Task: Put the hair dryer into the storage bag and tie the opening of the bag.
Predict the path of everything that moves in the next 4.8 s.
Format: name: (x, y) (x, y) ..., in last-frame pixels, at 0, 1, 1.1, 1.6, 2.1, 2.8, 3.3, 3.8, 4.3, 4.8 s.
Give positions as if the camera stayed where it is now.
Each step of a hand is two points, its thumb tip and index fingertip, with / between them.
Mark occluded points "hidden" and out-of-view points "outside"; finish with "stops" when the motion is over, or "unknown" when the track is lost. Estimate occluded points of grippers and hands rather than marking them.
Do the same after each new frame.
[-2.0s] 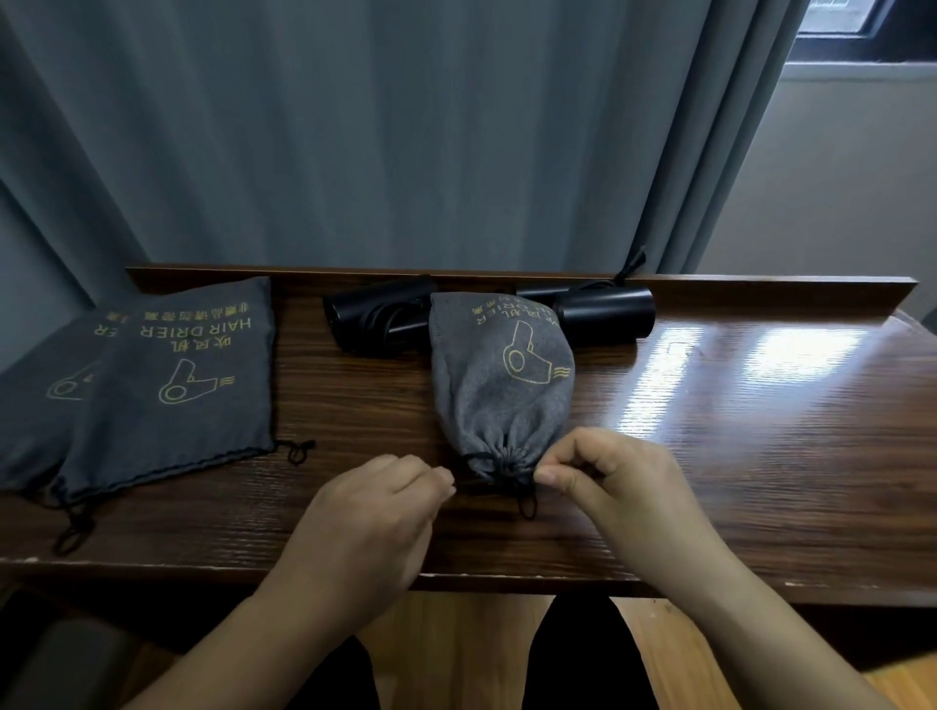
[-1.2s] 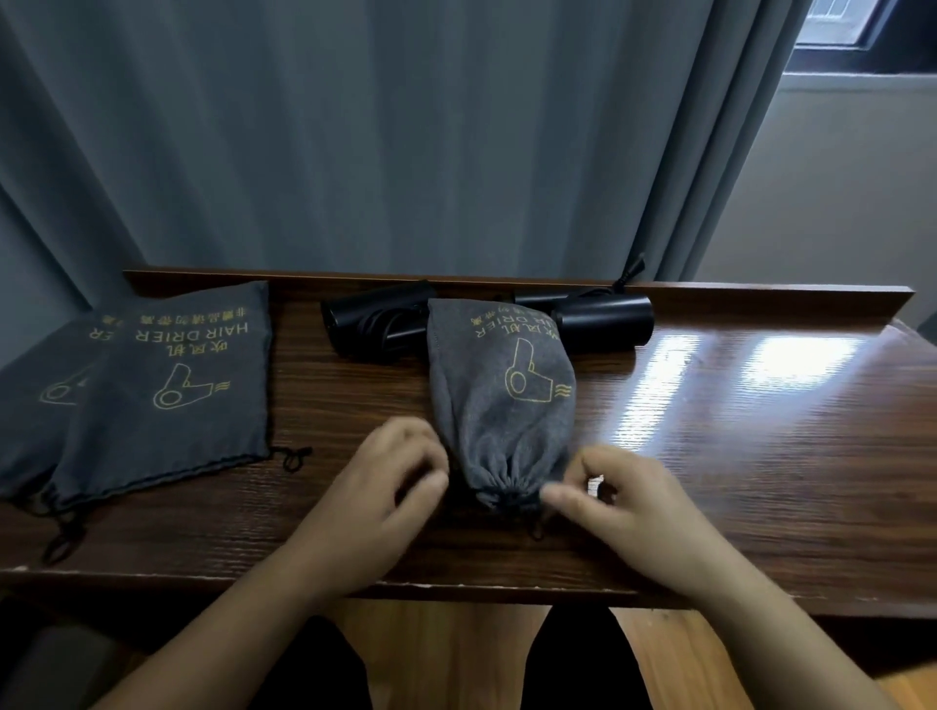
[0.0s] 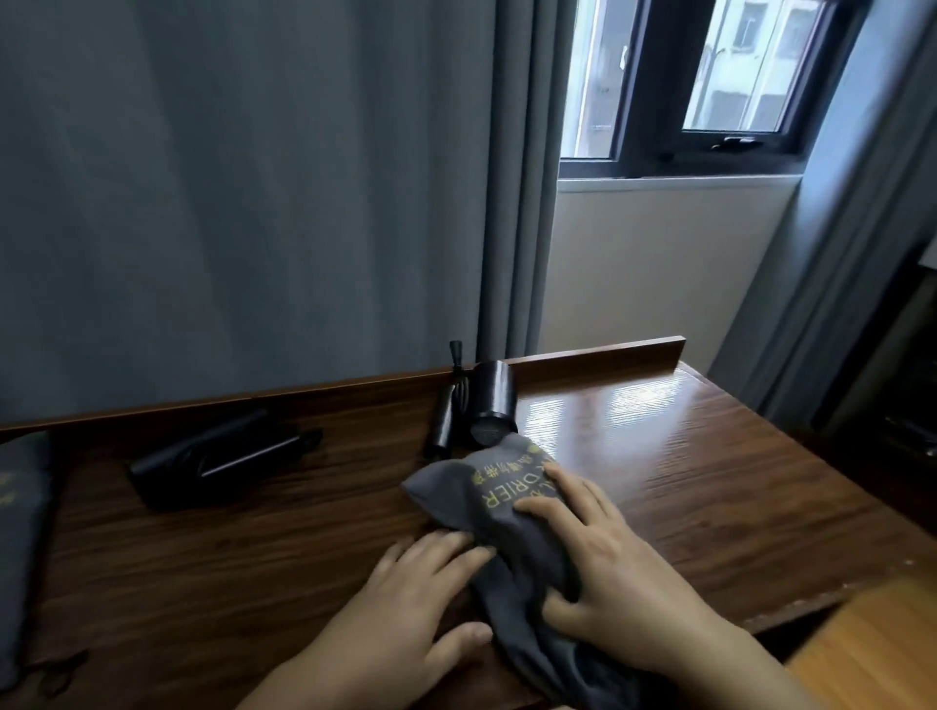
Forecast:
gray drawstring bag: (520, 549) (578, 466) (353, 553) stops
black folding hair dryer: (477, 404) (477, 404) (484, 408) (476, 419) (409, 500) (367, 519) (381, 514) stops
gray drawstring bag: (15, 542) (15, 542) (15, 542) (15, 542) (15, 542) (15, 542) outside outside outside outside
left hand: (492, 614)/(494, 531) (421, 581)/(419, 521) (401, 586)/(401, 527) (326, 600)/(330, 541) (300, 583)/(293, 523) (87, 625)/(101, 571) outside outside outside (133, 640)/(158, 584)
right hand: (545, 599)/(515, 500) (522, 435)/(536, 394) (460, 428)/(484, 383) (424, 463)/(439, 407) (359, 600)/(360, 496) (308, 609)/(279, 543) outside (115, 634)/(110, 607) (164, 612)/(104, 610) (225, 529)/(202, 487)

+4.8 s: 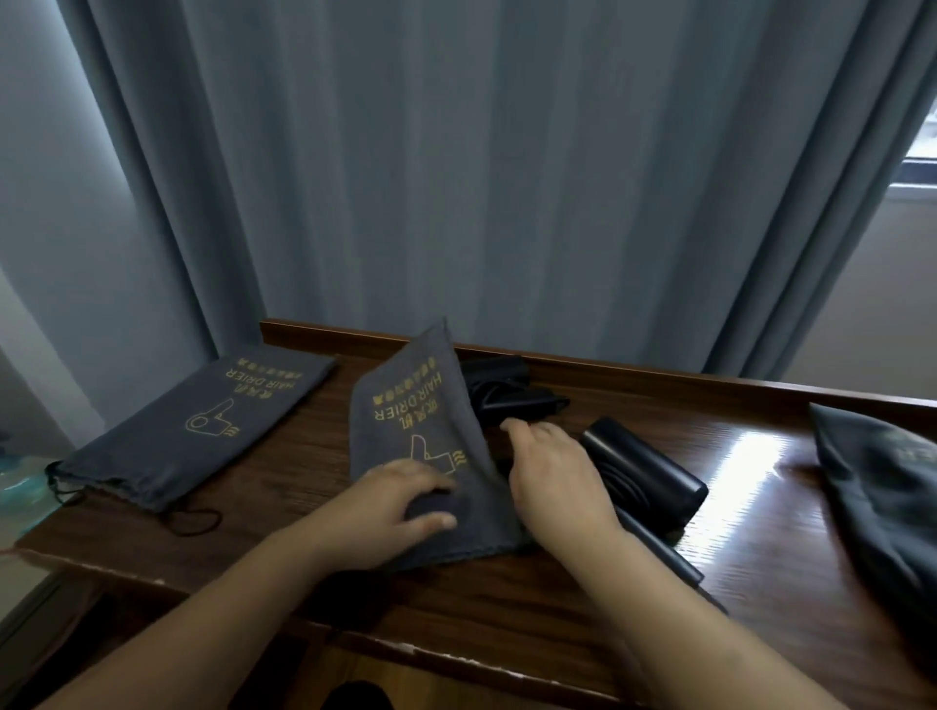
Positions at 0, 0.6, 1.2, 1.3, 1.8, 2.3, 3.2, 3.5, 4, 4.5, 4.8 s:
black folding hair dryer: (641, 490) (634, 515) (630, 496) (625, 498) (631, 502) (537, 551) (514, 548) (519, 542) (554, 581) (602, 545) (605, 524)
gray drawstring bag: (422, 447) (417, 443) (419, 445) (421, 446) (413, 438) (405, 427) (424, 429) (417, 447) (473, 455) (625, 447) (628, 436)
left hand: (454, 515)/(462, 480) (510, 529)/(516, 488) (499, 569)/(499, 503) (469, 571)/(467, 520) (451, 536)/(457, 524) (443, 469)/(445, 470) (534, 496)/(544, 488) (509, 536)/(499, 443) (564, 654)/(586, 501) (604, 577)/(622, 451) (616, 624)/(588, 463)
right hand: (518, 457)/(503, 417) (565, 439)/(579, 429) (600, 531)/(623, 440) (606, 559)/(628, 441) (645, 572)/(641, 456) (586, 675)/(552, 508) (497, 592)/(505, 474) (501, 579)/(515, 478) (597, 580)/(584, 510) (687, 577)/(693, 534) (663, 534)/(675, 493)

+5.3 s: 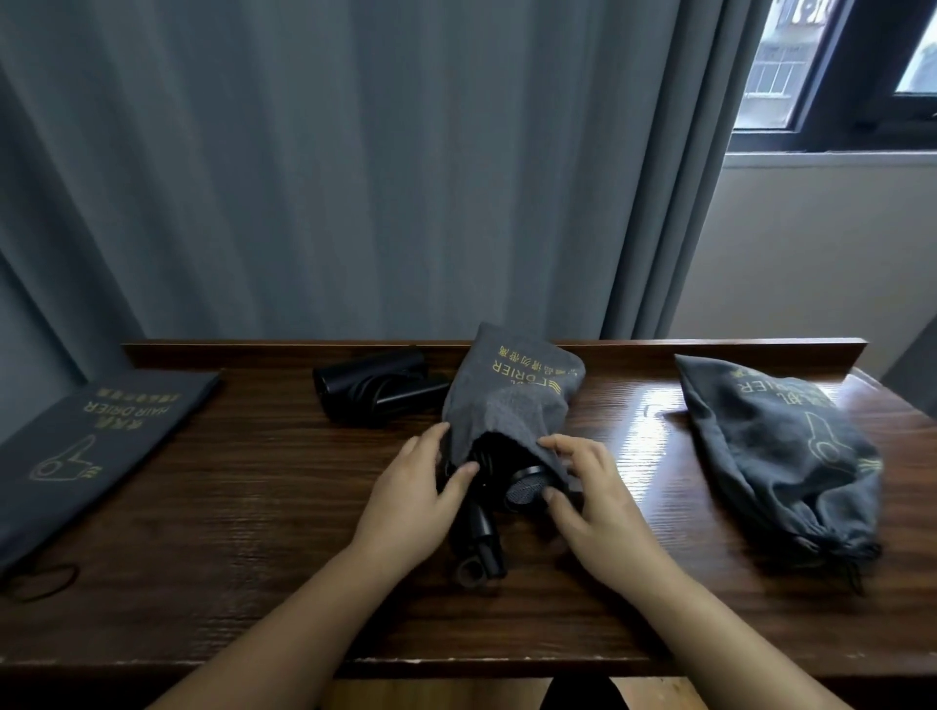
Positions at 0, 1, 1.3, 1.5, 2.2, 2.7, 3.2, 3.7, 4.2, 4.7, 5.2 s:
black folding hair dryer: (501, 490) (495, 504) (509, 508) (510, 511) hidden hidden hidden hidden hidden hidden hidden
gray drawstring bag: (512, 403) (485, 414) (488, 423) (494, 425) (505, 443) stops
left hand: (470, 462)/(448, 414) (435, 487)/(441, 491) (446, 503)/(451, 513) (449, 497)/(457, 507) (462, 507)/(471, 466) (478, 514)/(487, 465) (463, 499)/(478, 491) (410, 493)/(432, 491) (461, 551)/(453, 528) (379, 470)/(368, 519) (482, 540)/(455, 446)
right hand: (538, 492)/(539, 438) (475, 519)/(525, 483) (476, 520)/(525, 502) (480, 519)/(519, 529) (493, 549)/(530, 548) (577, 513)/(560, 472) (612, 502)/(582, 498) (597, 530)/(581, 510) (593, 533)/(586, 520) (612, 535)/(611, 531) (554, 567)/(576, 510)

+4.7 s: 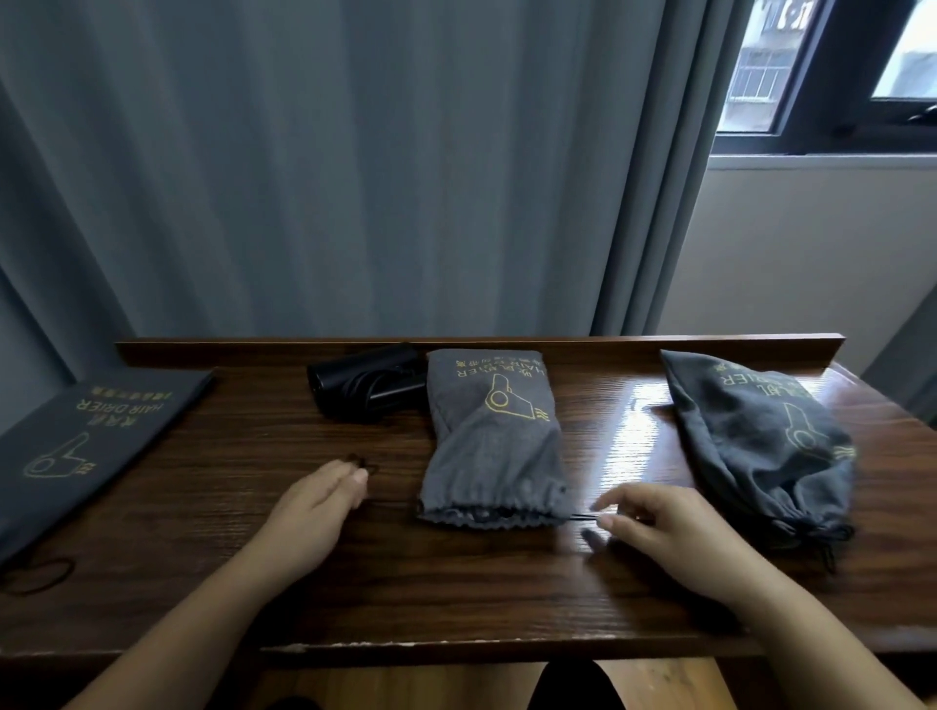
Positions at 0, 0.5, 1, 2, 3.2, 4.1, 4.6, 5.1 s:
gray drawstring bag: (493, 436) (498, 437) (496, 432) (490, 394) (485, 401) (482, 417) (483, 410) (479, 403)
left hand: (373, 461)/(362, 508) (473, 527)/(447, 438) (435, 473)/(444, 465) (382, 250)/(382, 289) (426, 394)/(425, 423) (459, 491)/(465, 484) (490, 485)/(471, 507) (469, 465)/(451, 490)
right hand: (600, 522)/(599, 518) (543, 553)/(564, 498) (548, 488)/(563, 488) (625, 238)/(641, 265) (567, 408)/(533, 423) (501, 528)/(514, 470) (505, 499)/(524, 489) (511, 478)/(547, 486)

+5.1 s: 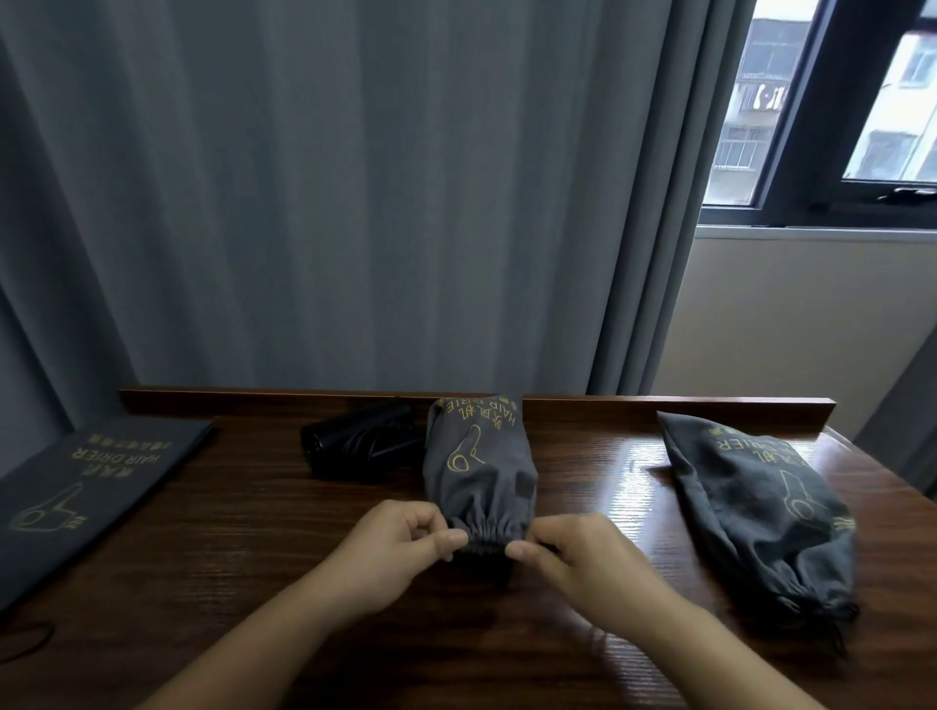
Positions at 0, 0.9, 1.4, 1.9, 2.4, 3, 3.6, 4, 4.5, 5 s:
gray drawstring bag: (480, 468) (482, 483) (479, 497) (478, 501) (475, 505) (473, 507) (474, 503) stops
left hand: (469, 532)/(450, 558) (478, 575)/(464, 609) (491, 622)/(490, 650) (498, 619)/(520, 634) (480, 625)/(496, 656) (457, 621)/(459, 667) (453, 638)/(468, 632) (452, 623)/(468, 615) (445, 610)/(460, 606) (456, 609)/(471, 605)
right hand: (512, 547)/(547, 555) (509, 569)/(523, 597) (511, 605)/(514, 651) outside (481, 682)/(492, 565) (544, 627)/(536, 631) (485, 632)/(486, 619) (454, 701)/(506, 682) (502, 642)/(486, 621) outside/(519, 679)

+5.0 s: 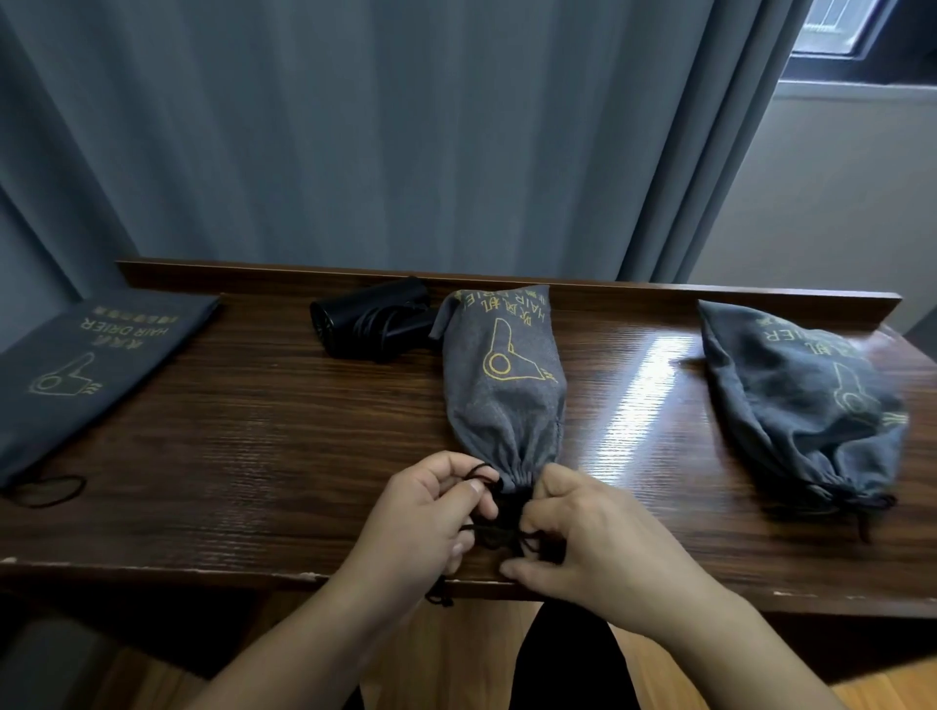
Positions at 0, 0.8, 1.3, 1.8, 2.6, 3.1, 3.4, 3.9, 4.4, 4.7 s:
left hand: (474, 480)/(490, 477) (463, 482)/(481, 477) (478, 494)/(486, 480) (468, 480)/(478, 466) (487, 460)/(496, 443) (446, 461)/(452, 463) (438, 480)/(424, 499) (482, 513)/(468, 506) (473, 477)/(470, 496) (435, 445)/(418, 472)
right hand: (502, 574)/(536, 545) (557, 497)/(546, 488) (498, 513)/(494, 504) (497, 553)/(483, 483) (463, 543)/(527, 452) (556, 506)/(538, 475) (642, 487)/(624, 492) (497, 526)/(517, 442) (529, 493)/(549, 501) (563, 449)/(599, 482)

